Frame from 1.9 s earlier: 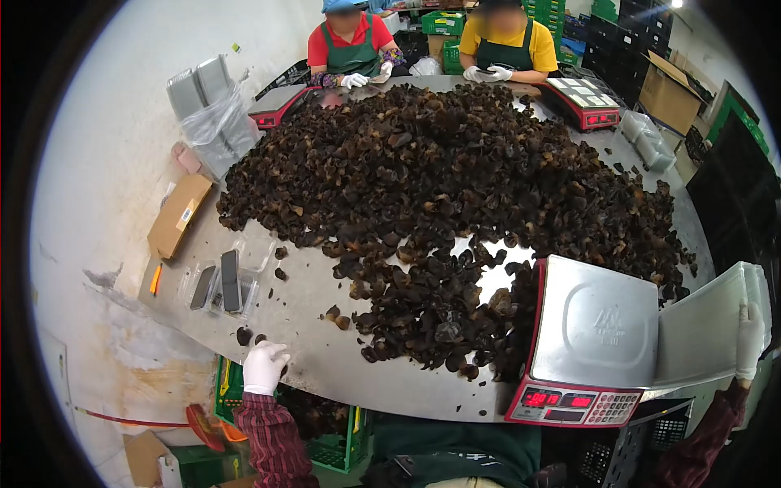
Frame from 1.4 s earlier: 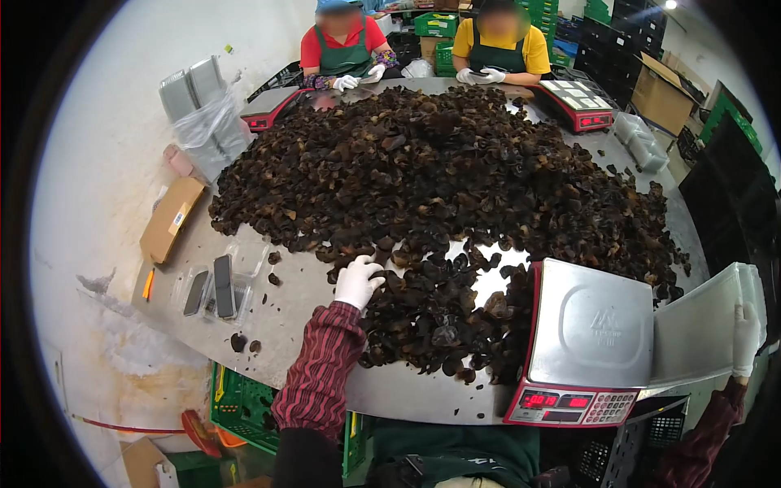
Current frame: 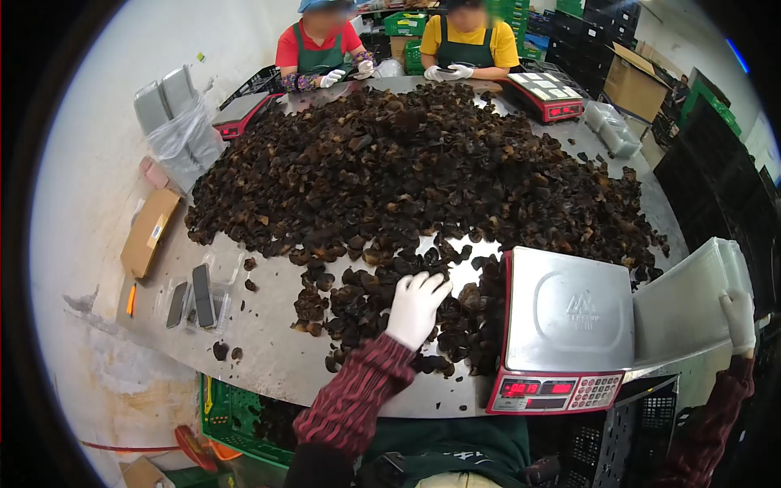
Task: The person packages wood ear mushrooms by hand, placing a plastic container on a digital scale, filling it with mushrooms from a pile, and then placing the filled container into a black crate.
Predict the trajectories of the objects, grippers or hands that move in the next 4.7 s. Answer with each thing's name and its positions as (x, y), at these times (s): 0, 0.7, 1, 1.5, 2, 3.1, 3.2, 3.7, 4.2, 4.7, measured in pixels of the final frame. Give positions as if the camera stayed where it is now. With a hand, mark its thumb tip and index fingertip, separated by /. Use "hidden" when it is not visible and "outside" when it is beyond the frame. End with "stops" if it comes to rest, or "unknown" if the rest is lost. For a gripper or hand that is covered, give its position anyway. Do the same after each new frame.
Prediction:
clear plastic clamshell container: hidden (754, 292) (615, 254) (571, 309) (572, 303) (560, 305) (562, 305) (578, 306) (585, 306) (591, 309)
handful of wood ear mushrooms: hidden hidden hidden (382, 332) (431, 332) (546, 325) (546, 325) (546, 325) (546, 325) hidden
left hand: (438, 302)/(449, 287) (307, 333)/(304, 320) (240, 391)/(231, 378) (400, 356)/(398, 328) (441, 332)/(447, 310) (421, 329)/(422, 312) (416, 320)/(417, 310) (491, 276)/(498, 266) (564, 303)/(570, 292) (582, 333)/(587, 317)
right hand: (724, 292)/(729, 302) (747, 306)/(746, 295) (609, 354)/(605, 338) (626, 347)/(628, 346) (604, 342)/(598, 343) (597, 338)/(596, 335) (595, 338)/(595, 336) (599, 328)/(611, 312) (609, 305)/(610, 305) (629, 337)/(626, 338)

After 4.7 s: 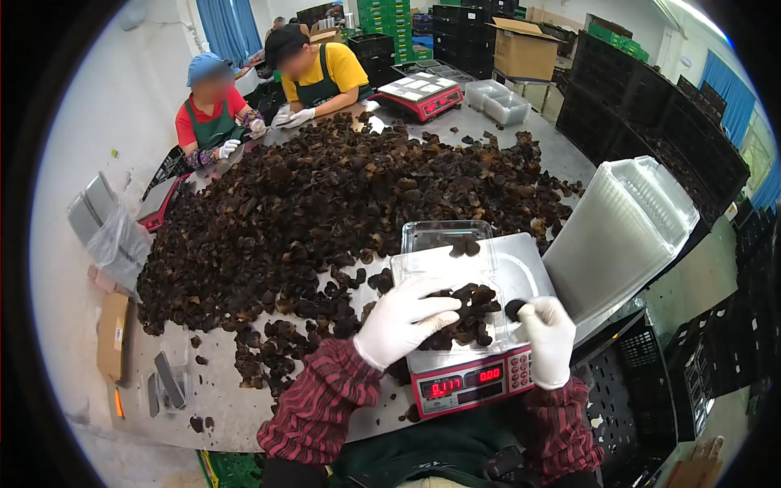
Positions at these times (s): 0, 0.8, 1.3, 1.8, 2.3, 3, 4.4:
clear plastic clamshell container: (454, 296) (455, 295) (454, 292) (455, 293) (448, 298) (444, 294) (437, 296)
left hand: (450, 323)/(455, 305) (275, 436)/(270, 423) (398, 417)/(399, 412) (368, 362)/(367, 345) (350, 321)/(350, 305) (438, 336)/(450, 308) (373, 392)/(368, 386)
right hand: (519, 309)/(518, 310) (456, 238)/(472, 233) (467, 242)/(485, 233) (448, 238)/(462, 232) (502, 318)/(513, 296) (497, 317)/(505, 304) (517, 334)/(512, 339)

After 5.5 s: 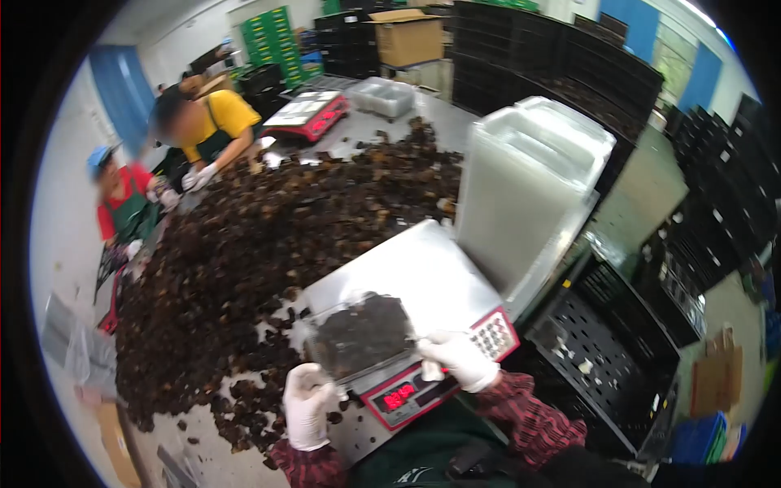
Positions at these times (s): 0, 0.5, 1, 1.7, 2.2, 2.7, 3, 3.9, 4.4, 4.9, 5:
clear plastic clamshell container: (362, 335) (540, 337) (577, 304) hidden hidden hidden hidden hidden hidden hidden hidden
clear plastic clamshell container: hidden hidden hidden hidden hidden (541, 109) (375, 219) (372, 301) (364, 315) (365, 320) (363, 313)
handful of wood ear mushrooms: hidden hidden hidden hidden hidden hidden hidden (360, 344) (339, 355) stops
left hand: (330, 387)/(315, 366) (401, 413)/(392, 385) (385, 413)/(385, 402) (297, 369)/(278, 347) (299, 432)/(294, 419) (240, 425)/(234, 423) (289, 427)/(277, 413) (369, 360)/(362, 332) (307, 382)/(288, 362) (299, 354)/(294, 344) (347, 351)/(341, 332)
right hand: (420, 345)/(417, 355) (592, 323)/(592, 335) (613, 298)/(614, 309) (638, 180)/(633, 167) (540, 150)/(553, 154) (552, 140)/(551, 142) (427, 333)/(416, 323) (422, 326)/(425, 319) (415, 323)/(419, 320) stops

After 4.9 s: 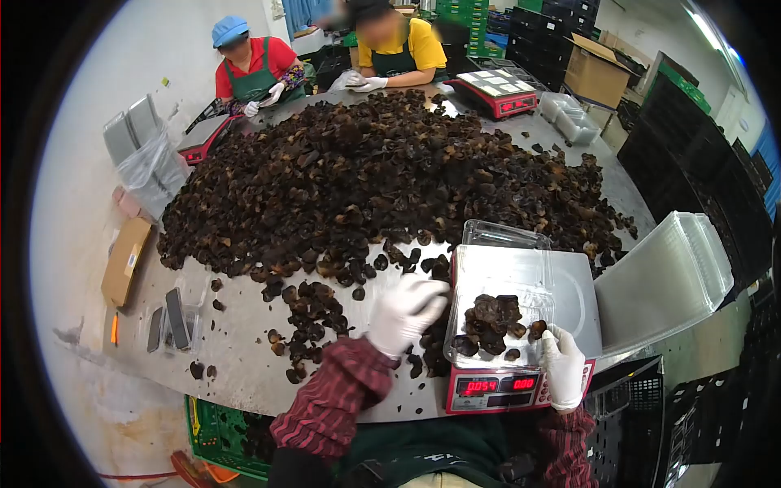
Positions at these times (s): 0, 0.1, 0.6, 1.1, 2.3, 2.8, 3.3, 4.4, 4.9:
left hand: (439, 302)/(442, 291) (494, 327)/(504, 308) (361, 306)/(349, 275) (317, 326)/(314, 305) (372, 346)/(362, 317) (409, 311)/(407, 301) (522, 335)/(529, 297) (510, 363)/(538, 336) (461, 336)/(468, 316)
right hand: (546, 337)/(547, 330) (546, 335)/(545, 329) (556, 333)/(556, 329) (563, 333)/(562, 330) (563, 336)/(561, 337) (549, 338)/(548, 334) (551, 336)/(544, 338) (550, 333)/(558, 324) (554, 332)/(562, 320)

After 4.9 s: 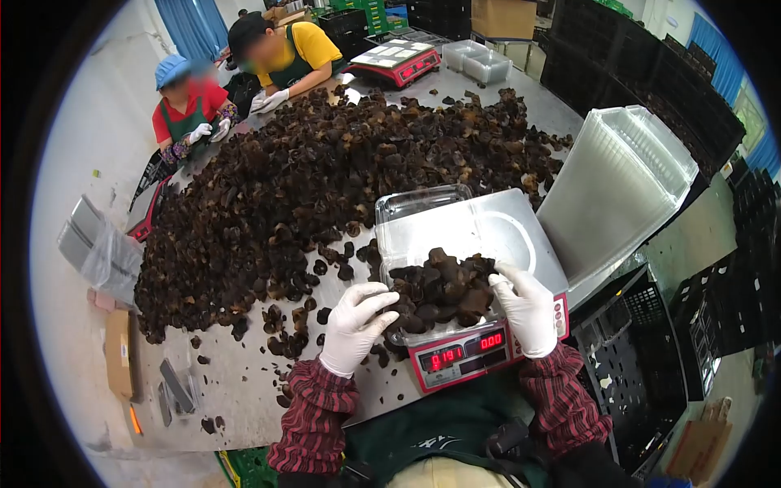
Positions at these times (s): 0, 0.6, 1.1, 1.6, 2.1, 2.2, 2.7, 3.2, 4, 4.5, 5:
clear plastic clamshell container: (436, 271) (436, 270) (434, 271) (434, 272) (439, 294) (438, 296) (514, 315) (616, 368) hidden hidden hidden
left hand: (393, 317)/(392, 295) (410, 335)/(409, 324) (338, 298)/(335, 287) (384, 242)/(377, 210) (393, 336)/(383, 313) (393, 339)/(382, 315) (437, 362)/(429, 335) (406, 357)/(413, 351) (370, 294)/(370, 273) (339, 263)/(341, 257) (298, 246)/(301, 236)
right hand: (495, 282)/(501, 266) (495, 298)/(499, 294) (519, 294)/(525, 298) (506, 299)/(508, 317) (508, 305)/(497, 323) (500, 312)/(495, 325) (566, 337)/(560, 337) (630, 375)/(632, 372) (696, 264)/(690, 266) (646, 151)/(659, 168) (640, 156)/(652, 178)

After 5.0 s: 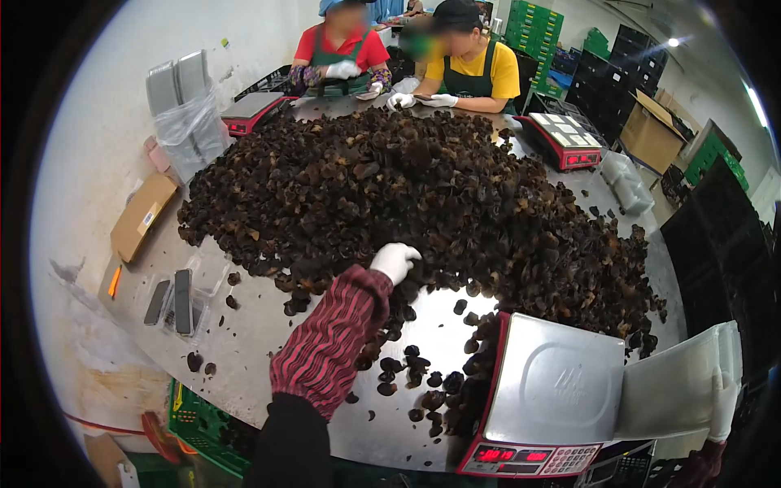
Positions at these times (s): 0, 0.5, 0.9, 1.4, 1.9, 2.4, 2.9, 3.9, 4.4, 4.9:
left hand: (410, 268)/(418, 260) (416, 339)/(422, 331) (234, 410)/(234, 393) (434, 346)/(431, 337) (272, 393)/(274, 388) (371, 433)/(378, 422) (436, 328)/(452, 310) (429, 412)/(444, 385) (332, 305)/(332, 290) (387, 401)/(394, 380)

